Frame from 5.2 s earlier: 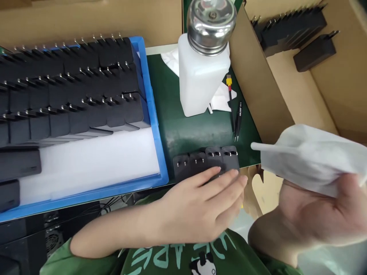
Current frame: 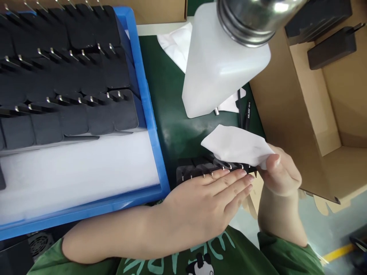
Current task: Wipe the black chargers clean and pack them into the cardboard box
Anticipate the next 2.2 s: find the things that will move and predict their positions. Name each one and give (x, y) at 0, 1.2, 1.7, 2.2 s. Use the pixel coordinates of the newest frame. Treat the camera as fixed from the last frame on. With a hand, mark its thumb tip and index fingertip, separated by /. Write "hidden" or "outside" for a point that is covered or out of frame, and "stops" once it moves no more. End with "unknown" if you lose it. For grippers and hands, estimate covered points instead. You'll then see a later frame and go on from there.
left hand: (232, 202)/(250, 187) (231, 202)/(251, 186) (242, 220)/(249, 201) (231, 206)/(240, 189)

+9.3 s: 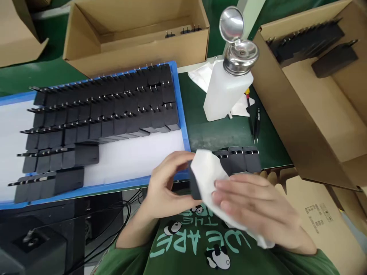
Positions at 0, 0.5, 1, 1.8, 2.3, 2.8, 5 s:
white wiping cloth: (213, 182) (268, 114) (243, 151) (240, 158) hidden hidden (231, 132)
first bunch of black chargers: (229, 164) (233, 162) stops
left hand: (207, 199)/(197, 158) (209, 173)/(207, 150) (243, 192)/(249, 182) (239, 178)/(243, 176) (238, 179)/(242, 176) (238, 180)/(243, 176) (218, 174)/(210, 142)
right hand: (270, 149)/(259, 137) (295, 105)/(272, 98) (251, 142)/(231, 136) (246, 150)/(223, 145) unknown

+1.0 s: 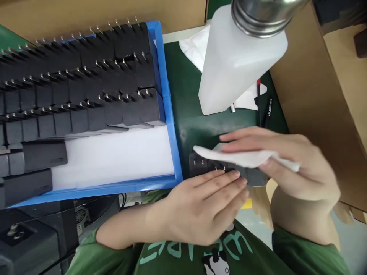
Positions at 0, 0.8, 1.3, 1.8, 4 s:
white wiping cloth: (244, 157) (239, 164) hidden hidden (231, 130)
left hand: (239, 215)/(249, 201) (237, 197)/(241, 192) (234, 196)/(240, 191) (235, 196)/(242, 191) (210, 184)/(202, 145)
right hand: (260, 157)/(231, 146) (250, 165)/(218, 155) unknown

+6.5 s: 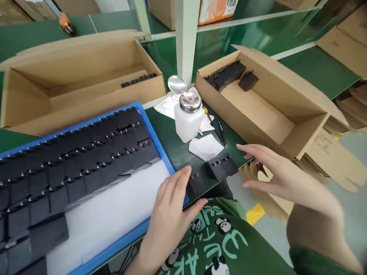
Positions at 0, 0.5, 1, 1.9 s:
first bunch of black chargers: (216, 172) (219, 169) (218, 173) (225, 199)
left hand: (199, 198)/(191, 169) (210, 186)/(202, 155) (183, 209)/(170, 182) (240, 232)/(217, 185)
right hand: (224, 177)/(217, 149) (224, 182)/(229, 147) (202, 178)/(215, 156) (237, 175)/(215, 177)

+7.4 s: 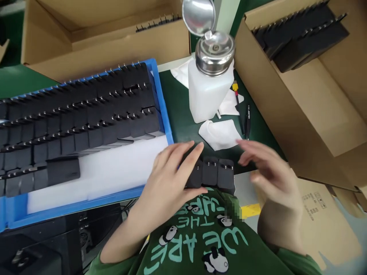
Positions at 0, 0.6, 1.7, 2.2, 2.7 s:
white wiping cloth: (221, 134) (255, 131) (257, 236) (262, 256) (258, 166)
left hand: (203, 187)/(204, 146) (206, 191)/(201, 141) (236, 267)/(224, 252) (220, 219)/(225, 230) (218, 194)/(215, 160)
right hand: (242, 175)/(241, 146) (272, 134)/(272, 133) unknown

